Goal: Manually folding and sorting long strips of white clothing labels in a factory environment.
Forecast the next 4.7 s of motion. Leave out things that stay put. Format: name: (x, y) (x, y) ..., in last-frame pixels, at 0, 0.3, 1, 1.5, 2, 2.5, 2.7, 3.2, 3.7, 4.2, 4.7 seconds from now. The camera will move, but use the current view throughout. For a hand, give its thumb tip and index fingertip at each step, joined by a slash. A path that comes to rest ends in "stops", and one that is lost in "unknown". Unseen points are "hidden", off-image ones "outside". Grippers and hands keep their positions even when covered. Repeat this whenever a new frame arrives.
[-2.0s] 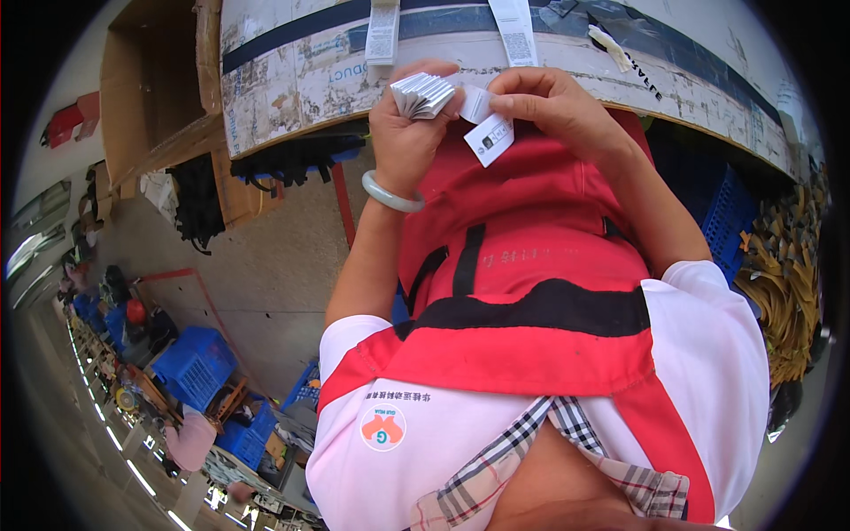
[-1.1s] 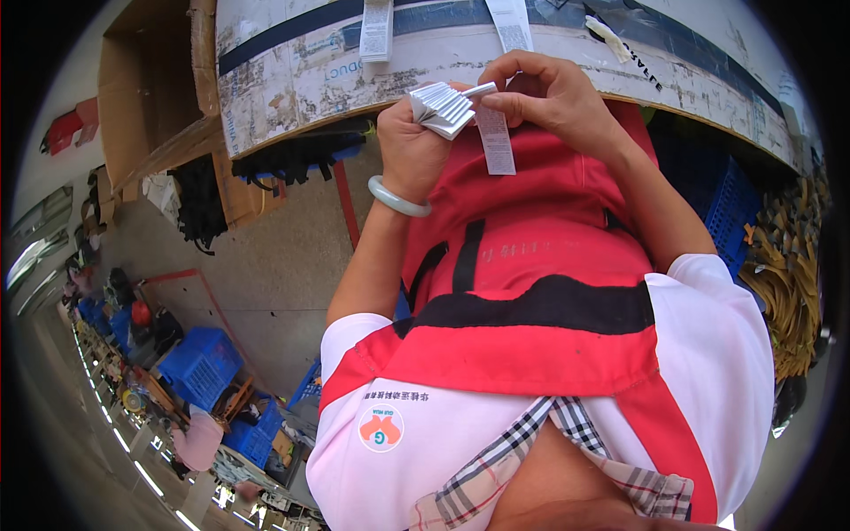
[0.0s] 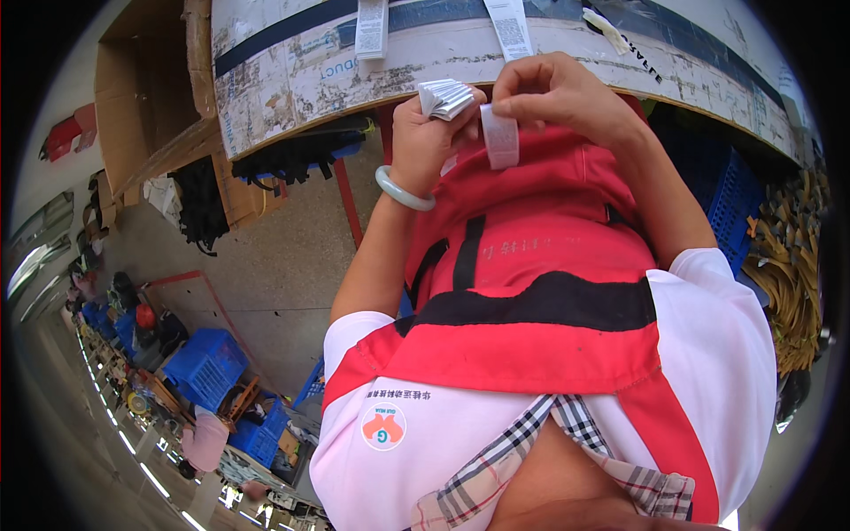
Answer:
bundle of folded white labels: (445, 101) (459, 122) (474, 109) (488, 120) (494, 103) (453, 40) (446, 20) outside (479, 11) (498, 63) (484, 33)
white-handled thread snips: (604, 28) (604, 28) (604, 28) (604, 28) (604, 28) (600, 25) (598, 24) outside outside (604, 17) (606, 27)
white clothing label: (499, 135) (478, 133) hidden hidden hidden hidden hidden hidden hidden hidden hidden
left hand: (472, 99)/(471, 88) (473, 87)/(506, 104) (497, 117)/(506, 117) (517, 125)/(521, 135) (519, 113)/(526, 123) (474, 41)/(481, 33) (457, 27)/(460, 17) outside (484, 20)/(485, 12) (490, 73)/(494, 72) (480, 41)/(485, 37)
right hand: (501, 110)/(500, 113) (489, 92)/(486, 96) (487, 120)/(472, 75) (500, 113)/(498, 109) (502, 127)/(481, 71) (552, 17)/(544, 1) (609, 30)/(610, 18) outside outside (547, 36)/(539, 27) (541, 45)/(538, 39)

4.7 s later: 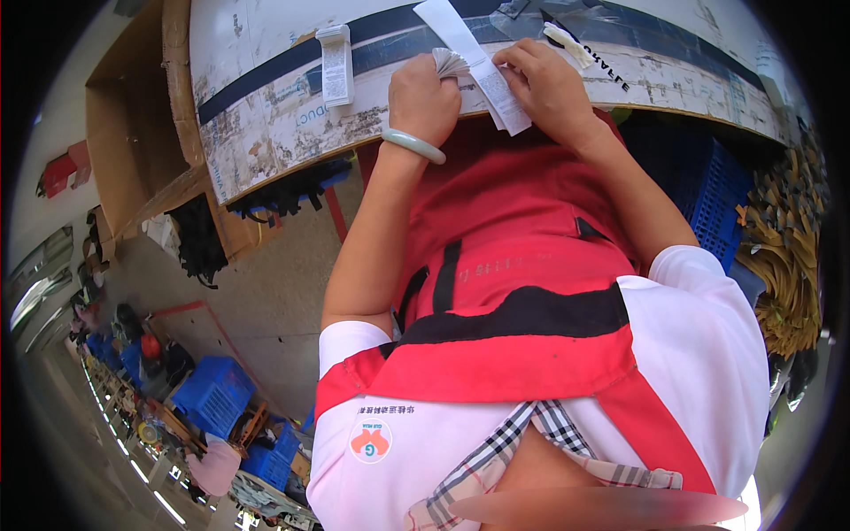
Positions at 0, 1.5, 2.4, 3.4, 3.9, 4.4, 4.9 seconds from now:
bundle of folded white labels: (449, 62) (433, 109) (428, 119) (427, 115) (430, 119) (430, 122) (422, 110)
stack of long white label strips: (475, 64) (454, 72) stops
white clothing label: hidden (472, 88) (474, 166) hidden hidden hidden hidden
white clothing label: hidden hidden hidden (459, 125) (480, 182) hidden hidden
left hand: (445, 72)/(450, 66) (438, 103)/(444, 79) (456, 120)/(463, 119) (444, 114)/(450, 103) (453, 114)/(466, 118) (451, 110)/(468, 117) (448, 108)/(443, 97)
right hand: (505, 69)/(502, 63) (477, 82)/(468, 69) (478, 126)/(478, 126) (476, 104)/(470, 93) (480, 135)/(478, 139) (475, 60)/(469, 49) (472, 96)/(467, 82)

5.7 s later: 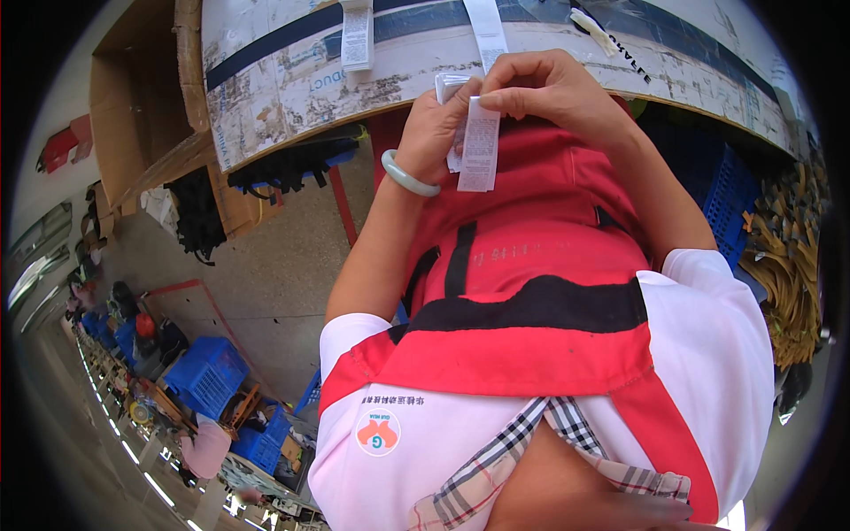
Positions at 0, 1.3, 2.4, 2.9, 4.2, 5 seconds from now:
bundle of folded white labels: (450, 93) (477, 104) (442, 93) (452, 111) (437, 85) (443, 94)
white clothing label: hidden hidden (480, 101) (472, 128) hidden hidden
left hand: (469, 79)/(486, 98) (497, 111)/(506, 124) (462, 97)/(465, 83) (461, 80)/(495, 102) (461, 96)/(465, 76) (465, 82)/(485, 91)
right hand: (488, 101)/(490, 103) (487, 85)/(482, 80) (494, 84)/(490, 80) (479, 85)/(478, 83) (497, 78)/(490, 71) (491, 35)/(493, 25)

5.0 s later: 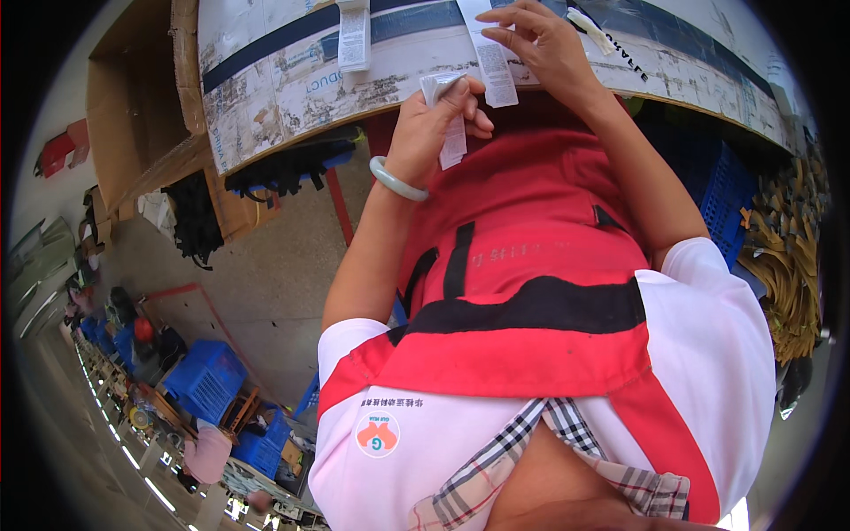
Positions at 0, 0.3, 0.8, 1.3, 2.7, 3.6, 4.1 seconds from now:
bundle of folded white labels: (442, 94) (439, 77) (440, 80) (431, 83) (472, 148) (473, 156) (477, 158)
white clothing label: hidden (491, 47) (474, 95) (490, 135) hidden hidden hidden
left hand: (464, 82)/(485, 92) (470, 77)/(477, 80) (454, 89)/(462, 71) (463, 80)/(473, 82) (501, 149)/(509, 159) (502, 166)/(497, 172) (502, 168)/(503, 174)
right hand: (490, 35)/(492, 25) (490, 32)/(492, 26) (491, 75)/(486, 68) (504, 120)/(494, 122) (492, 129)/(493, 125) (494, 155)/(496, 142) (498, 159)/(500, 146)

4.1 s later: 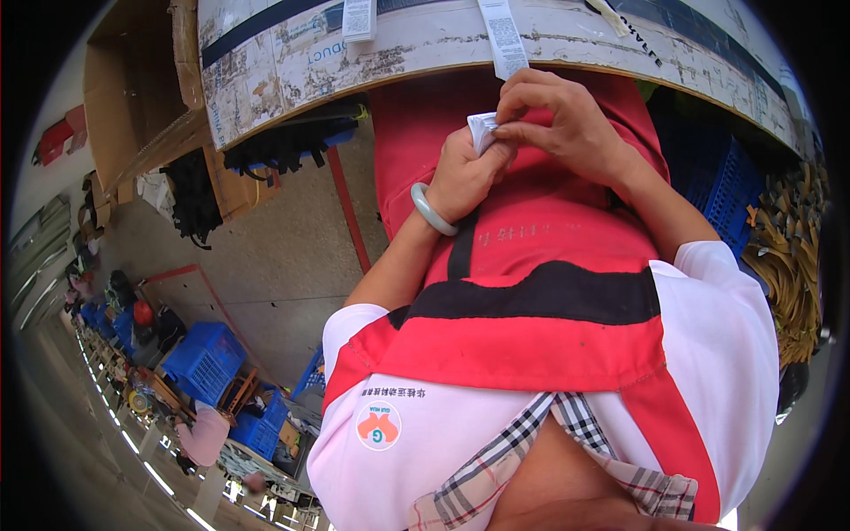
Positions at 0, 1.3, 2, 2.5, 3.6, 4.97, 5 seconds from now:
bundle of folded white labels: (483, 131) (485, 128) (486, 122) (473, 98) (441, 61) (433, 56) (435, 54)
left hand: (510, 143)/(510, 150) (507, 136)/(507, 150) (512, 125)/(523, 137) (504, 102)/(516, 97) (476, 62)/(471, 47) (464, 49)/(461, 39) (459, 43)/(457, 33)
right hand: (506, 132)/(508, 119) (504, 131)/(503, 108) (609, 14)/(609, 0) (506, 11)/(502, 0) (504, 50)/(497, 43) (501, 29)/(491, 16) (499, 37)/(488, 24)

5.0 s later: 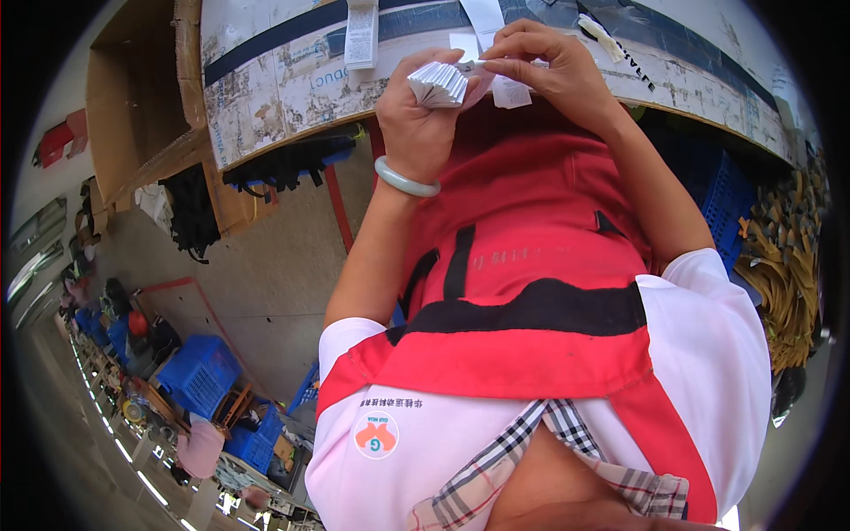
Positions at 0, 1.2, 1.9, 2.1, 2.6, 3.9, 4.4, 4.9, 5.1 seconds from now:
bundle of folded white labels: (437, 85) (440, 93) (457, 97) (442, 88) (439, 88) (435, 85) (441, 88) (441, 88) (451, 111)
white clothing label: (469, 60) (505, 150) hidden hidden hidden hidden hidden hidden hidden
white clothing label: hidden hidden hidden (491, 47) (479, 99) hidden hidden hidden hidden
white clothing label: hidden hidden hidden hidden hidden (483, 47) (483, 101) (499, 144) (473, 133)
left hand: (460, 75)/(459, 64) (473, 91)/(480, 93) (489, 98)/(496, 96) (479, 83)/(472, 67) (474, 88)/(469, 71) (469, 83)/(463, 74) (476, 88)/(473, 71) (475, 84)/(486, 88) (473, 86)/(497, 100)
right hand: (499, 67)/(488, 54) (516, 124)/(511, 130) (501, 31)/(497, 20) (505, 47)/(498, 37) (500, 80)/(493, 69) (495, 52)/(489, 41) (500, 78)/(489, 73) (501, 100)/(496, 104) (482, 88)/(478, 86)

